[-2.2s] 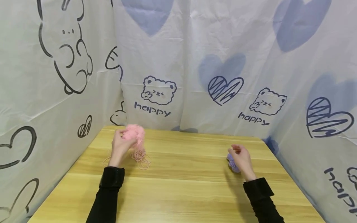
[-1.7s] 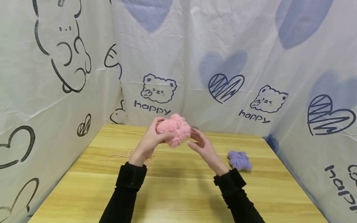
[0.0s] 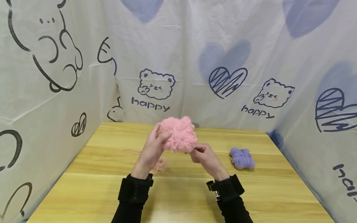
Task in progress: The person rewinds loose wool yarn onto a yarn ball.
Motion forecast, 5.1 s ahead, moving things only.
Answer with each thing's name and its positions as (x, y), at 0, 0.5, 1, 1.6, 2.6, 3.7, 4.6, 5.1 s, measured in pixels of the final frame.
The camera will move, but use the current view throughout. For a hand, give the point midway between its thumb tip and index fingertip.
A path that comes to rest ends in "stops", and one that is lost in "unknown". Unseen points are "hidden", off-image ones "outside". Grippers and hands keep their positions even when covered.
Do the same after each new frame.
pink yarn ball: (178, 134) (187, 155) (181, 147) (172, 130) (180, 137) (180, 143) (179, 137) (184, 156)
left hand: (169, 127) (184, 147) (178, 141) (164, 128) (171, 131) (176, 137) (170, 131) (181, 145)
right hand: (186, 151) (196, 147) (197, 143) (187, 153) (191, 151) (194, 151) (189, 156) (197, 158)

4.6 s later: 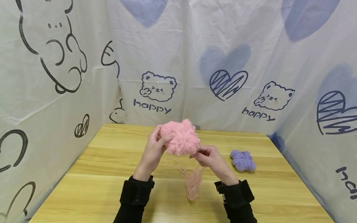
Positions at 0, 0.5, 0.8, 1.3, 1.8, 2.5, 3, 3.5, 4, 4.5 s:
pink yarn ball: (180, 138) (185, 155) (183, 156) (185, 158) (180, 141) (181, 138) (182, 139) (185, 162) (184, 156) (180, 138)
left hand: (171, 131) (182, 145) (182, 146) (185, 151) (174, 134) (172, 132) (173, 133) (185, 152) (185, 149) (173, 132)
right hand: (190, 156) (197, 158) (199, 158) (201, 149) (192, 156) (189, 158) (189, 160) (198, 162) (196, 153) (189, 161)

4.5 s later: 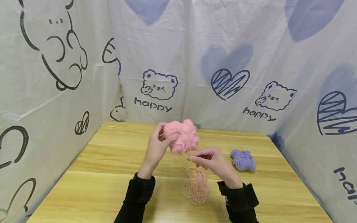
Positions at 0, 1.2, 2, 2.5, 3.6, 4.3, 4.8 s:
pink yarn ball: (181, 137) (186, 162) (183, 135) (184, 147) (182, 138) (182, 145) (184, 158)
left hand: (174, 131) (186, 157) (173, 132) (177, 138) (175, 133) (175, 136) (184, 150)
right hand: (190, 160) (199, 152) (189, 158) (195, 160) (191, 159) (192, 162) (203, 151)

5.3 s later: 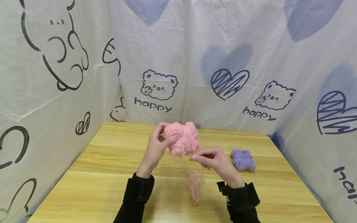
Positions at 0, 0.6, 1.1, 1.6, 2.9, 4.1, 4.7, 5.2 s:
pink yarn ball: (182, 139) (185, 143) (183, 171) (182, 150) (188, 167) (180, 135) (184, 154) (183, 164)
left hand: (174, 133) (175, 135) (184, 159) (180, 143) (186, 157) (170, 130) (179, 144) (184, 156)
right hand: (192, 159) (195, 163) (197, 162) (195, 152) (197, 155) (188, 160) (196, 162) (199, 152)

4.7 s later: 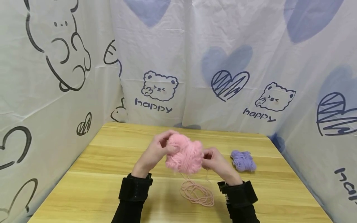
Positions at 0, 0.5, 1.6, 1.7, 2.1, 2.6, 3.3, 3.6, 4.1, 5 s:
pink yarn ball: (185, 154) (183, 163) (184, 160) (184, 159) (186, 155) (187, 140) (180, 125) (182, 127) (197, 151) (189, 137)
left hand: (179, 144) (184, 156) (182, 152) (182, 151) (179, 151) (181, 144) (171, 135) (172, 136) (184, 152) (179, 144)
right hand: (196, 162) (199, 152) (203, 147) (205, 146) (209, 143) (195, 149) (183, 158) (187, 156) (203, 151) (197, 153)

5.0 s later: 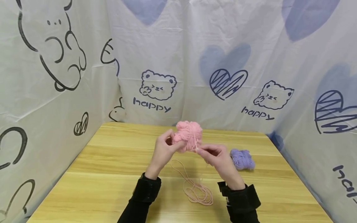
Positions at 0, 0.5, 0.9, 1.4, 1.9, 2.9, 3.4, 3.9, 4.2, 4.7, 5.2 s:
pink yarn ball: (187, 136) (185, 130) (194, 142) (194, 158) (189, 145) (182, 128) (186, 143) (186, 153) (181, 139) (165, 122) (165, 121)
left hand: (178, 143) (174, 139) (180, 142) (186, 150) (183, 142) (171, 129) (177, 138) (182, 145) (176, 135) (155, 123) (154, 124)
right hand: (196, 152) (186, 157) (199, 156) (206, 145) (202, 147) (183, 159) (200, 155) (206, 145) (196, 149) (186, 164) (184, 165)

